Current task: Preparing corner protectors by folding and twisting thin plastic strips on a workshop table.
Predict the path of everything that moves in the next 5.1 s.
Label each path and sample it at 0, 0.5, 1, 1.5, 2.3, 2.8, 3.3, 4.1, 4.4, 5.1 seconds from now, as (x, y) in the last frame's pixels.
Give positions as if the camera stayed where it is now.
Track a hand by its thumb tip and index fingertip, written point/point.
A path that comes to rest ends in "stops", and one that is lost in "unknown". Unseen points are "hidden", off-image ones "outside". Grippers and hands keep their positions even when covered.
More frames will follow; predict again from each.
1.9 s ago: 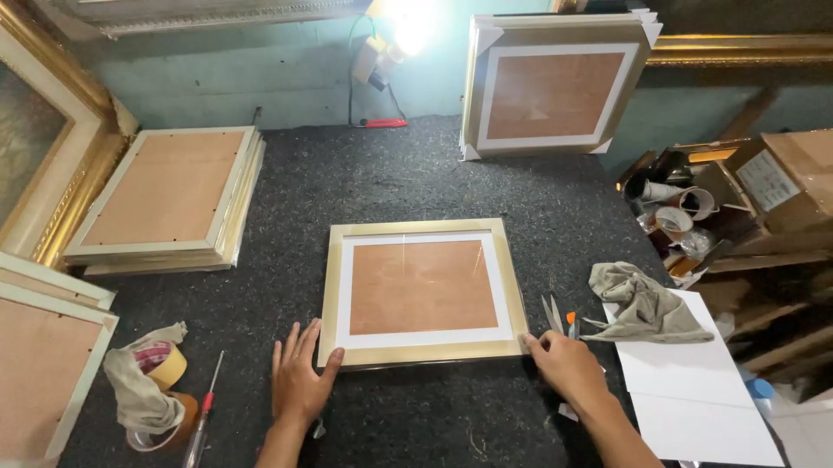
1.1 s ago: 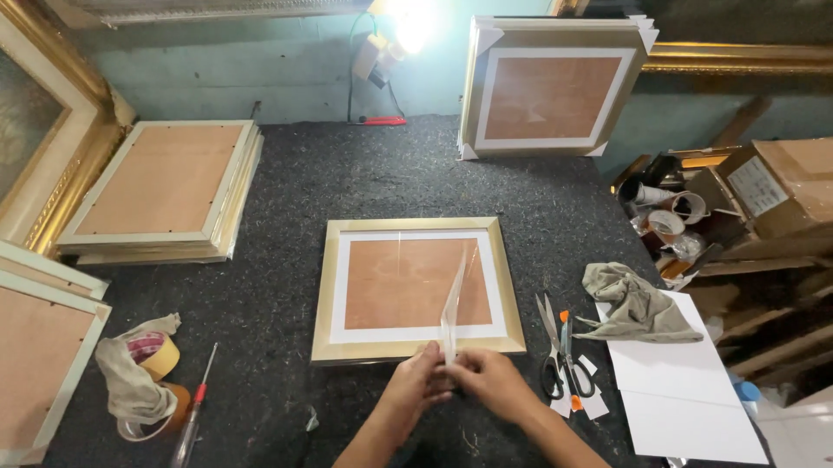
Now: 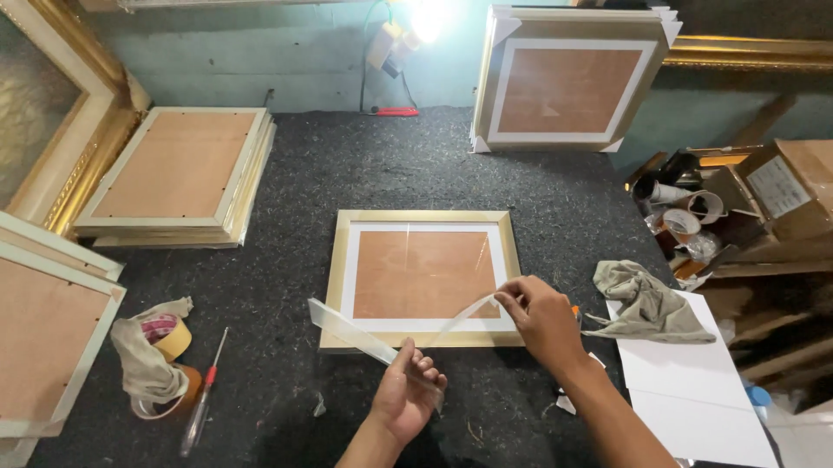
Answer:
bunch of clear plastic strips: (367, 342) (413, 344) (467, 329) (483, 327) (501, 331) (454, 348) (462, 301) (378, 281) (366, 292) (366, 311)
left hand: (409, 337)/(412, 360) (446, 332)/(455, 334) (515, 379)/(498, 403) (438, 357)/(437, 363) (350, 326)/(330, 320) (446, 386)/(459, 368) (476, 354)/(466, 351) (397, 299)/(409, 303) (384, 294)/(392, 297) (390, 306)/(391, 318)
right hand: (497, 297)/(501, 298) (468, 412)/(479, 411) (463, 352)/(442, 362) (467, 301)/(480, 311) (484, 313)/(477, 305) (450, 299)/(431, 316) (442, 282)/(444, 283) (499, 204)/(488, 196) (493, 204)/(489, 195) (499, 211)/(498, 201)

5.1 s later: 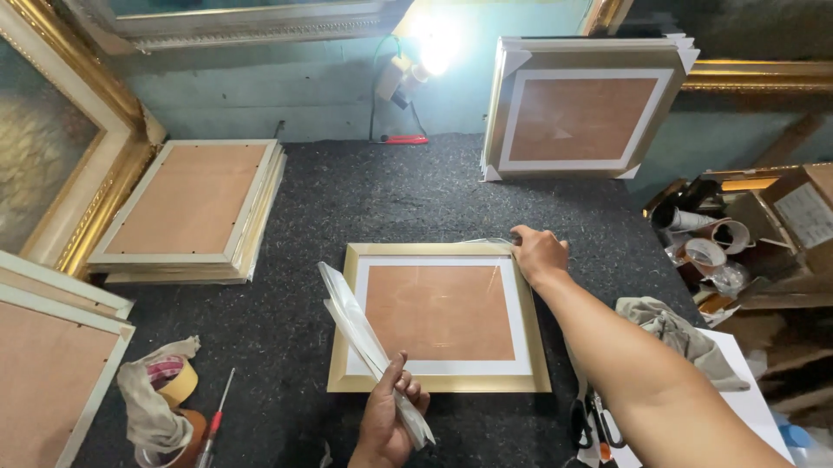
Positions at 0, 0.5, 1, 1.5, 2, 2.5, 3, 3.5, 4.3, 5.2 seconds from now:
bunch of clear plastic strips: (374, 356) (383, 361) (403, 371) (449, 380) (509, 369) (514, 368) (451, 361) (461, 363) (430, 364) (438, 365)
left hand: (399, 352)/(400, 364) (414, 355)/(409, 370) (431, 367)/(434, 396) (474, 422)/(481, 412) (472, 408)/(458, 419) (462, 379)/(493, 383) (403, 357)/(413, 367) (436, 373)/(437, 376) (420, 375)/(435, 364) (451, 397)/(441, 379)
right hand: (512, 245)/(511, 235) (471, 323)/(473, 304) (453, 452)/(446, 422) (433, 388)/(447, 397) (514, 309)/(513, 325) (522, 338)/(518, 369) (469, 359)/(463, 330) (479, 351)/(466, 358) (452, 343)/(437, 340) (434, 395)/(440, 406)

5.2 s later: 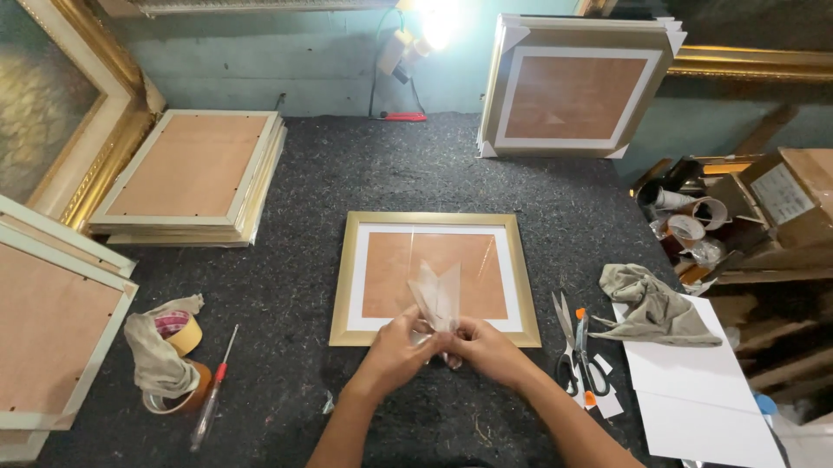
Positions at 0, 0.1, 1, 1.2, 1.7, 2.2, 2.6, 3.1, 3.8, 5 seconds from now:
bunch of clear plastic strips: (439, 309) (445, 310) (433, 302) (438, 304) (416, 314) (427, 320) (433, 329) (432, 328) (449, 317) (487, 268)
left hand: (452, 333)/(441, 323) (451, 336)/(432, 332) (439, 317)/(419, 308) (441, 322)/(422, 311) (444, 325)/(440, 313) (457, 359)/(455, 353) (452, 341)/(428, 324) (452, 338)/(445, 320) (451, 324)/(462, 303) (442, 293)/(436, 282)
right hand: (435, 336)/(440, 348) (441, 337)/(442, 340) (446, 324)/(455, 307) (445, 333)/(453, 323) (442, 330)/(469, 324) (455, 373)/(413, 334) (448, 349)/(439, 317) (448, 341)/(452, 338) (464, 325)/(463, 305) (534, 273)/(497, 268)

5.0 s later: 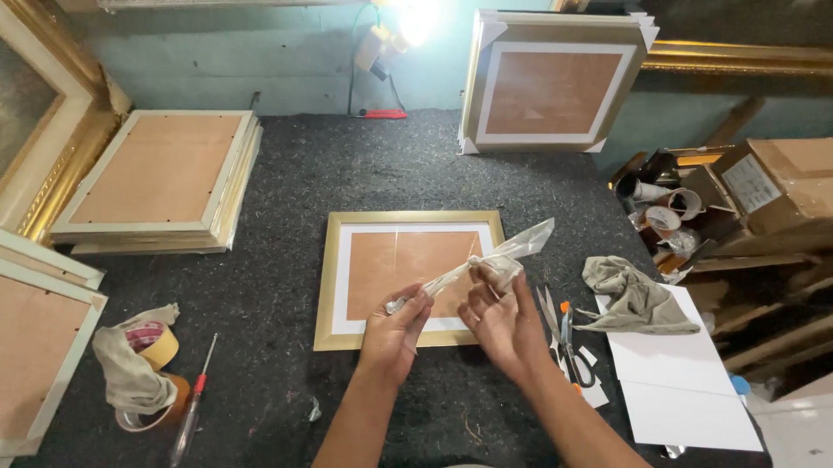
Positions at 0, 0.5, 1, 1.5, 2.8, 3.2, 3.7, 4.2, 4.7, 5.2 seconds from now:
bunch of clear plastic strips: (471, 266) (488, 277) (465, 304) (421, 298) (450, 311) (456, 315) (440, 296) (441, 310) (436, 306) (447, 315)
left hand: (426, 293)/(420, 282) (373, 298)/(367, 300) (406, 290)/(417, 300) (443, 312)/(446, 308) (462, 337)/(446, 325) (463, 338)/(455, 329) (439, 302)/(430, 312) (443, 326)/(427, 311) (438, 314)/(422, 300) (452, 333)/(434, 304)
right hand: (517, 269)/(480, 266) (490, 273)/(487, 256) (472, 311)/(470, 279) (446, 299)/(447, 306) (447, 312)/(445, 311) (454, 300)/(462, 307) (461, 291)/(469, 294) (448, 324)/(453, 300) (449, 319)/(463, 292) (453, 330)/(459, 300)

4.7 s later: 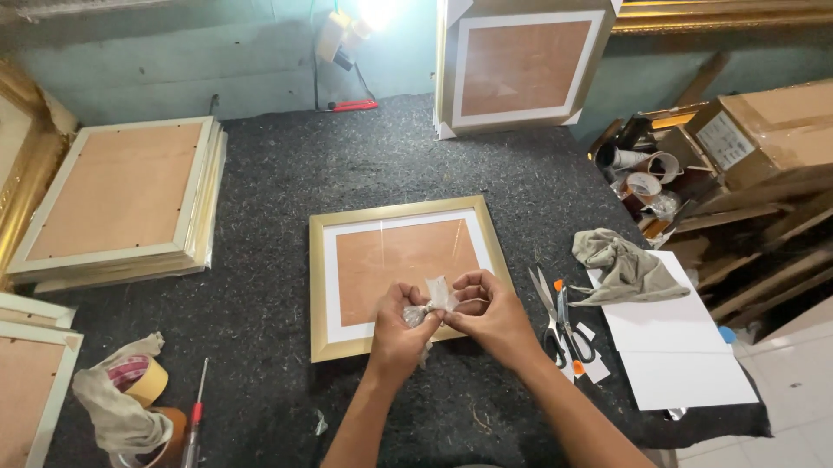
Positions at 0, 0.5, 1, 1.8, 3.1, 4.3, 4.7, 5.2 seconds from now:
bunch of clear plastic strips: (431, 306) (443, 314) (433, 312) (433, 328) (425, 320) (429, 306) (432, 308) (439, 306)
left hand: (434, 314)/(416, 302) (451, 332)/(429, 304) (449, 327)/(436, 313) (442, 342)/(430, 314) (436, 317)/(414, 298) (435, 317)/(429, 294) (438, 316)/(433, 296) (446, 312)/(440, 293)
right hand: (447, 318)/(457, 288) (451, 329)/(454, 297) (444, 324)/(452, 297) (458, 335)/(419, 326) (445, 304)/(444, 299) (450, 312)/(446, 295) (451, 306)/(446, 294) (462, 302)/(462, 291)

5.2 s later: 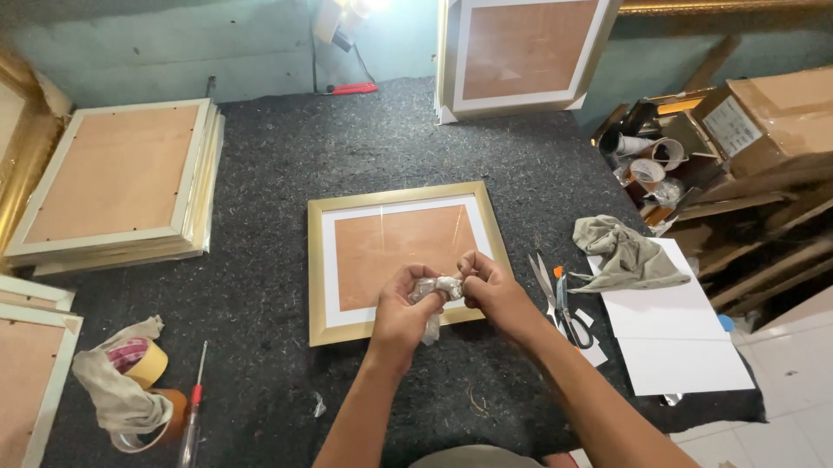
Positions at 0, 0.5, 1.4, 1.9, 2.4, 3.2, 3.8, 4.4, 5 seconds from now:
bunch of clear plastic strips: (437, 291) (443, 286) (461, 240) (497, 252) (490, 268) (478, 271) (479, 277) (409, 280) (438, 301)
left hand: (444, 297)/(439, 278) (446, 283)/(442, 282) (432, 268)/(432, 270) (444, 286)/(443, 284) (448, 275)/(475, 288) (447, 276)/(458, 298) (462, 293)/(466, 289) (443, 291)/(450, 283) (433, 285)/(442, 275)
right hand: (461, 288)/(461, 277) (456, 265)/(459, 265) (517, 206)/(502, 217) (482, 254)/(479, 250) (480, 274)/(470, 260) (463, 276)/(459, 280) (487, 257)/(470, 259) (439, 283)/(438, 278) (439, 301)/(444, 310)

